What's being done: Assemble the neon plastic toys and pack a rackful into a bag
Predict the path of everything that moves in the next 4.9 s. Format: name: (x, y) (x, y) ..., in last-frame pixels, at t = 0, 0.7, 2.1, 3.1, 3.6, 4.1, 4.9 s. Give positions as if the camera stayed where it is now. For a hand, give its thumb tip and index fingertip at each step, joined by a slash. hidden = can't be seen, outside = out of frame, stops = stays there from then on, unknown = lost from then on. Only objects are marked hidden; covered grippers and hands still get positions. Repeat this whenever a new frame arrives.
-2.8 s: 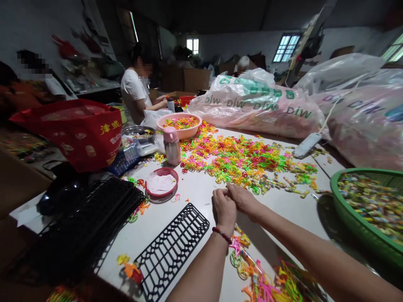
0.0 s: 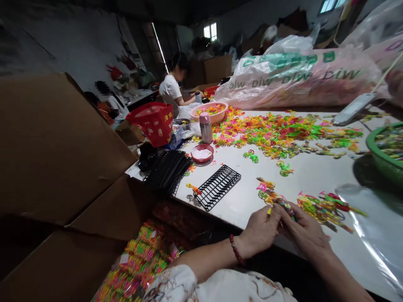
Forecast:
yellow toy bicycle: (269, 211) (263, 215) (256, 180) (246, 169) (231, 161) stops
green toy bicycle: (285, 169) (285, 169) (285, 169) (283, 169) (271, 175) (283, 186) (302, 205)
bunch of candy sticks: (285, 206) (287, 219) (311, 213) (291, 174) (285, 183) (304, 186) (328, 208)
left hand: (281, 208)/(285, 222) (266, 198)/(265, 210) (256, 170)/(252, 173) (246, 166)/(237, 161) (262, 169)/(265, 167) (290, 194)/(293, 190) (301, 221)/(296, 200)
right hand: (276, 208)/(276, 206) (279, 217)/(274, 217) (307, 217)/(300, 195) (290, 175)/(289, 178) (285, 185)/(275, 182) (291, 185)/(287, 184) (310, 201)/(306, 206)

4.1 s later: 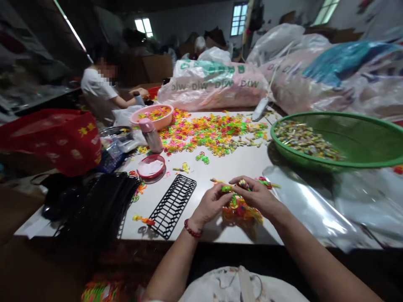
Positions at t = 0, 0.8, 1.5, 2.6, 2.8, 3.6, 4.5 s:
green toy bicycle: (228, 191) (241, 207) (229, 211) (234, 218) (233, 219) (235, 229) (291, 189)
bunch of candy sticks: (242, 184) (260, 201) (246, 210) (246, 216) (244, 220) (248, 235) (268, 224)
left hand: (234, 196)/(236, 189) (245, 219)/(239, 199) (218, 195)/(220, 200) (229, 198)/(226, 204) (229, 199)/(226, 205) (233, 204)/(230, 212) (216, 156)/(206, 153)
right hand: (233, 186)/(231, 184) (248, 200)/(247, 202) (237, 210)/(231, 207) (239, 216)/(236, 215) (244, 222)/(235, 215) (242, 231)/(238, 234) (259, 222)/(253, 216)

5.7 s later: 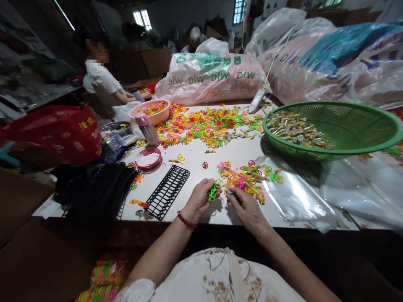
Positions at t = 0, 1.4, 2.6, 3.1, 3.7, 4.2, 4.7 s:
green toy bicycle: (214, 190) (224, 197) (234, 194) (234, 194) (234, 194) (234, 194) hidden
orange and green toy bicycle: hidden hidden hidden hidden (193, 152) (204, 165) (207, 177)
left hand: (217, 179)/(214, 183) (221, 184)/(220, 193) (190, 154)/(192, 148) (207, 149)/(207, 145) (188, 142)/(192, 148) (204, 160)/(201, 159) (205, 175)/(203, 173)
right hand: (227, 195)/(224, 189) (229, 200)/(226, 196) (236, 175)/(231, 174) (213, 157)/(208, 154) (215, 160)/(212, 159) (219, 170)/(218, 171) (225, 179)/(222, 179)

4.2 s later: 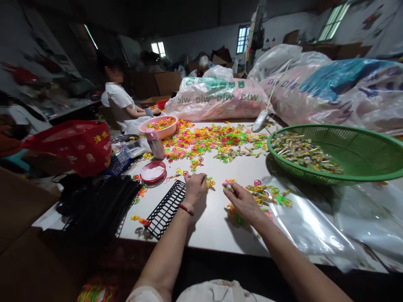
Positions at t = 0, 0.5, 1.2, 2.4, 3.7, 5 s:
orange and green toy bicycle: (208, 183) (211, 197) (220, 221) (223, 222) (238, 217) hidden
yellow and orange toy bicycle: hidden hidden (205, 197) (205, 197) (205, 197) (211, 175)
left hand: (209, 178)/(206, 177) (210, 195)/(207, 192) (222, 206)/(219, 214) (218, 208)/(220, 207) (215, 199)/(220, 197) (213, 178)/(213, 177)
right hand: (225, 190)/(223, 191) (231, 200)/(227, 200) (228, 213)/(230, 201) (228, 223)/(228, 221) (248, 216)/(244, 213) (233, 155)/(233, 154)

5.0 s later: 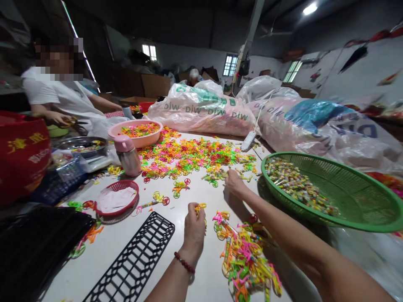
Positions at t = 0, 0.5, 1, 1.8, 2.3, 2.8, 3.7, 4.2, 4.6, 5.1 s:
yellow and orange toy bicycle: (200, 210) (198, 209) (195, 208) (221, 290) outside outside hidden hidden hidden hidden
orange and green toy bicycle: hidden hidden hidden hidden hidden hidden (184, 193) (187, 214) (199, 218) (213, 263)
bunch of candy sticks: hidden (220, 176) (210, 193) (247, 278) (259, 300) outside outside outside outside outside
right hand: (224, 178)/(224, 177) (219, 179)/(220, 176) (209, 198)/(211, 196) (233, 280)/(235, 283) outside outside outside/(249, 286) outside outside outside/(233, 293)

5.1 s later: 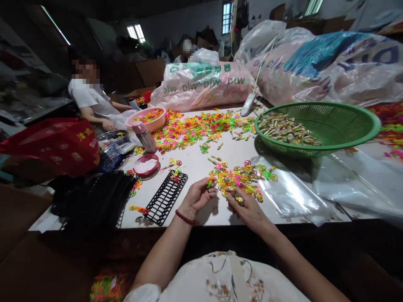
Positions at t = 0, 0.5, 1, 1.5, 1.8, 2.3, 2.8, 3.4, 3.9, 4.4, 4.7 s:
orange and green toy bicycle: (211, 183) (220, 195) (212, 199) (217, 203) (218, 201) (220, 202) (219, 204) hidden hidden hidden hidden
yellow and red toy bicycle: (176, 175) (176, 175) (176, 175) (176, 175) (176, 175) (176, 175) (176, 175) hidden hidden (180, 165) (201, 182)
black plastic rack: (166, 196) (166, 196) (166, 196) (166, 196) (166, 196) (166, 196) (166, 196) (158, 200) (157, 198) (160, 193) (160, 193)
bunch of candy sticks: (237, 198) (234, 196) (232, 202) (235, 202) (236, 203) (239, 203) (233, 211) (259, 186) (242, 194) (242, 194) (239, 195)
left hand: (211, 179)/(214, 181) (226, 192)/(225, 200) (212, 184)/(212, 189) (219, 187)/(217, 192) (219, 187)/(218, 192) (221, 188)/(219, 193) (220, 191)/(219, 195) (186, 174)/(182, 171) (179, 173)/(174, 171) (186, 168)/(182, 165) (206, 186)/(202, 183)
right hand: (226, 195)/(224, 195) (222, 195)/(225, 197) (223, 199)/(223, 203) (223, 199)/(226, 208) (223, 202)/(226, 210) (225, 202)/(227, 210) (221, 208)/(228, 219) (252, 185)/(253, 177) (231, 193)/(225, 195) (229, 192)/(231, 192) (227, 195)/(226, 193)

